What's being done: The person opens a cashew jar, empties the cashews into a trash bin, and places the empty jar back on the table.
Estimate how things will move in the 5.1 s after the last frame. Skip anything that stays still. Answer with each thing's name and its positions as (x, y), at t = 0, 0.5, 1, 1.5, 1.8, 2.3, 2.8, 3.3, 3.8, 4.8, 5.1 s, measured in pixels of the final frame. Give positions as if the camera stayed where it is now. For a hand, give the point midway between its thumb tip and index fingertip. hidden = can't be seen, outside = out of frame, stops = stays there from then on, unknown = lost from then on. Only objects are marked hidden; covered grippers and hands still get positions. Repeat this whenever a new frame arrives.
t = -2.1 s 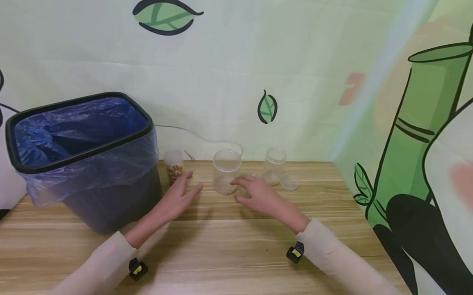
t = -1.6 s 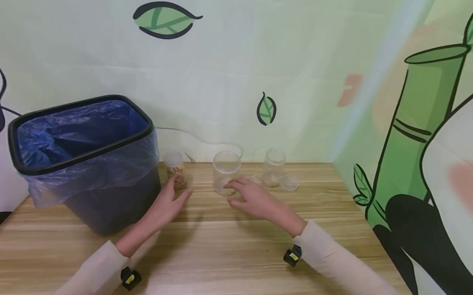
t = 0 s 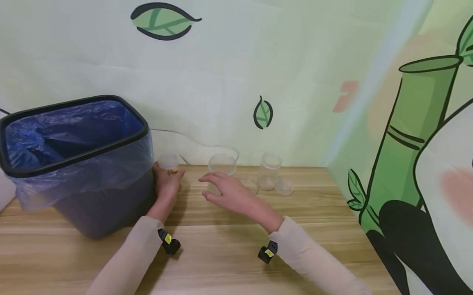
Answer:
clear cashew jar: (170, 171) (170, 171) (172, 172) (174, 174) (176, 175) (175, 178) (175, 180) (177, 182) (182, 186) (189, 191) (189, 191)
translucent cashew jar lid: (169, 161) (169, 161) (171, 161) (174, 163) (176, 163) (174, 168) (174, 168) (176, 170) (181, 173) (188, 178) (190, 179)
left hand: (174, 162) (176, 163) (178, 166) (180, 169) (182, 169) (181, 173) (180, 173) (182, 174) (187, 176) (194, 181) (195, 182)

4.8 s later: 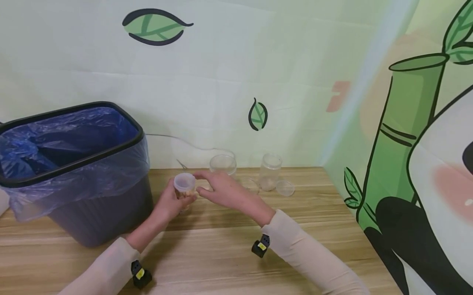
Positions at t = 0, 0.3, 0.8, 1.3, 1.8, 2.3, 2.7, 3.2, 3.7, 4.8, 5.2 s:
clear cashew jar: (186, 194) (186, 195) (191, 198) (190, 202) (188, 204) (189, 203) (189, 203) (187, 206) (189, 206) (192, 204) (194, 204)
translucent cashew jar lid: (185, 181) (186, 182) (196, 185) (200, 188) (196, 188) (198, 188) (197, 188) (195, 193) (196, 194) (198, 191) (200, 192)
left hand: (190, 184) (192, 185) (203, 190) (207, 196) (204, 197) (206, 197) (205, 196) (201, 200) (202, 196) stops
right hand: (195, 179) (194, 179) (195, 181) (196, 186) (192, 188) (194, 188) (193, 188) (188, 193) (189, 193) (196, 187) (197, 189)

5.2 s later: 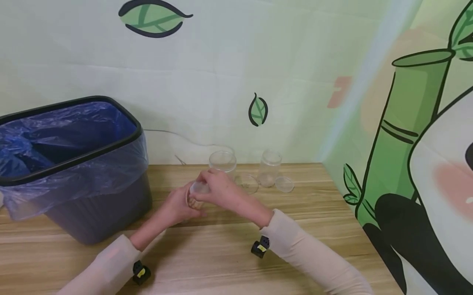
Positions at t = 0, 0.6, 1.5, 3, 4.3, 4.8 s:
translucent cashew jar lid: (200, 188) (200, 193) (200, 191) (201, 195) (204, 196) (207, 196)
left hand: (203, 193) (200, 200) stops
right hand: (197, 186) (196, 192) (200, 185) (201, 178) (201, 198) (202, 198)

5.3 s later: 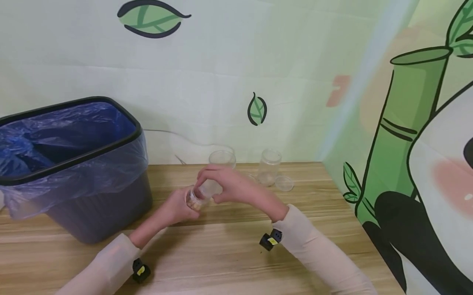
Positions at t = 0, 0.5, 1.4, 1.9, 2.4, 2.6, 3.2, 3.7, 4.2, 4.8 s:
clear cashew jar: (194, 199) (192, 199) (185, 198) (182, 198) (180, 198) (180, 198) (184, 199) (172, 195) (162, 188) (150, 188)
translucent cashew jar lid: (210, 188) (214, 184) (214, 196) (206, 203) (206, 203) (205, 202) (202, 201) (198, 202) (197, 199) (200, 197)
left hand: (201, 202) (200, 199) (196, 198) (194, 199) (193, 199) (192, 198) (193, 196) (180, 191) (171, 185) (161, 180)
right hand: (207, 190) (210, 185) (214, 195) (210, 203) (205, 200) (204, 198) (204, 199) (203, 200) (204, 195) (191, 174)

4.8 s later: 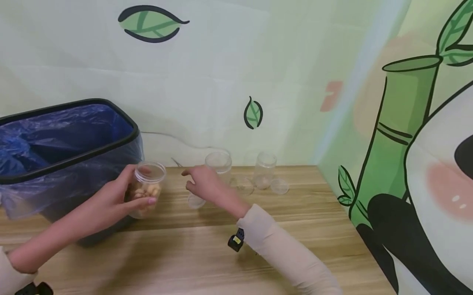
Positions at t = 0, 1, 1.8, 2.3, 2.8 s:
clear cashew jar: (146, 188) (93, 159) (52, 108) (52, 99) (51, 92)
left hand: (157, 181) (109, 154) (76, 104) unknown
right hand: (188, 175) (155, 148) (141, 132) stops

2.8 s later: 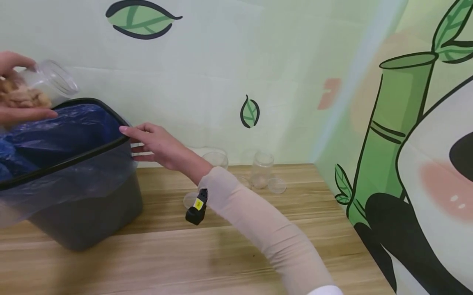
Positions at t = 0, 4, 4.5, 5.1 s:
clear cashew jar: (35, 92) hidden hidden (39, 82)

